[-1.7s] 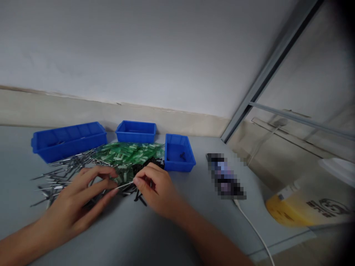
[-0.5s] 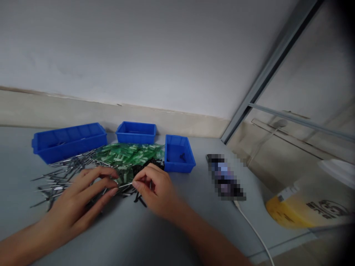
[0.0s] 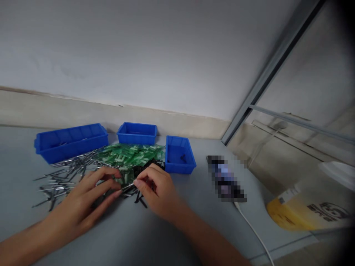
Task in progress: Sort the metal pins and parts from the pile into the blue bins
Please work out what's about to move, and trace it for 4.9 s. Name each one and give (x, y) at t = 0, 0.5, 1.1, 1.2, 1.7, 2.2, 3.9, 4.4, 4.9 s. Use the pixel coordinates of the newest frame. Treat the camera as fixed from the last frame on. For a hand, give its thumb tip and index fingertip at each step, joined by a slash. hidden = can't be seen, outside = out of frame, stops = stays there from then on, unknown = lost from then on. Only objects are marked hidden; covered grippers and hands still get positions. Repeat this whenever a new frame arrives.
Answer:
right hand: (137, 180)/(138, 186) (136, 181)/(137, 187) (136, 182)/(135, 187) (133, 186)/(134, 189) (133, 189)/(133, 190) (134, 189)/(133, 189) (137, 193)/(136, 193) (137, 193)/(136, 193) (139, 189)/(138, 190)

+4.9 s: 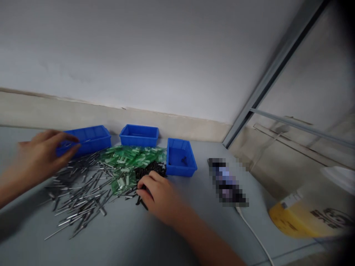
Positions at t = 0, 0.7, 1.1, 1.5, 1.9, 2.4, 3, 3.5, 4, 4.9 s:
right hand: (140, 191)/(140, 191) (135, 205)/(139, 192) (142, 200)/(138, 198) (141, 198)/(137, 197) (143, 197)/(139, 200) (137, 193)/(134, 196) (131, 196)/(131, 194) (131, 194)/(131, 197) stops

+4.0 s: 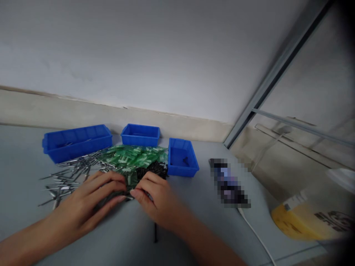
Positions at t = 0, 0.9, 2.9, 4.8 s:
short black screw: (129, 192) (129, 192) (208, 149) (192, 150)
left hand: (120, 198)/(127, 189) (119, 198)/(127, 192) (136, 245)/(155, 238) unknown
right hand: (132, 191)/(133, 197) (133, 192)/(134, 198) (204, 154)/(205, 149) (189, 152)/(188, 151)

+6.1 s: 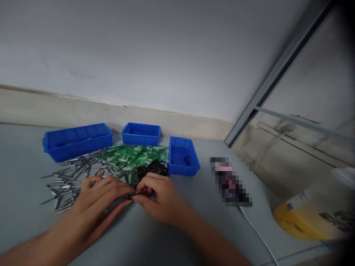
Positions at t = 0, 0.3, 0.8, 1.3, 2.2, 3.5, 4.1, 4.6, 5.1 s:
black screw: (134, 194) (132, 197) (131, 197) (130, 196) (132, 192) (182, 155) hidden hidden hidden
left hand: (124, 203)/(133, 193) (122, 203)/(131, 194) (122, 204)/(132, 192) (119, 197)/(128, 195) (119, 198)/(127, 189) (123, 196)/(130, 193) (124, 198)/(129, 197) stops
right hand: (134, 201)/(138, 198) (132, 196)/(137, 198) (134, 197)/(135, 199) (130, 198)/(136, 203) (131, 197)/(134, 197) (178, 157)/(176, 158) (189, 154)/(185, 152) (205, 162)/(207, 156) (203, 161)/(205, 161)

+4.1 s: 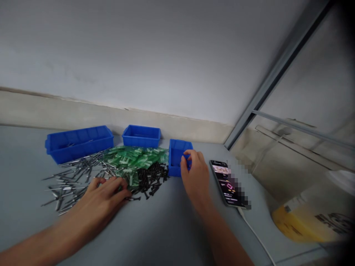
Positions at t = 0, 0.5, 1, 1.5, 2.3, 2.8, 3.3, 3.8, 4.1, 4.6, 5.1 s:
silver metal pin: hidden hidden hidden hidden hidden (132, 193) (128, 192) (127, 192) (178, 159) (189, 155) (187, 156)
left hand: (125, 200)/(129, 199) (127, 199)/(131, 200) (126, 198)/(131, 200) (128, 200)/(133, 198) (123, 202)/(130, 199) (121, 198)/(131, 196) (121, 198)/(132, 193) (118, 198)/(129, 192) (122, 196)/(129, 184) stops
right hand: (188, 156)/(185, 154) (205, 165)/(207, 158) (203, 163)/(205, 163) (204, 161)/(204, 160) (131, 194)/(137, 199) (135, 193)/(137, 194) (135, 191)/(137, 195) (137, 189)/(138, 193) (176, 159)/(174, 163) (192, 155)/(191, 157) (190, 157)/(188, 157)

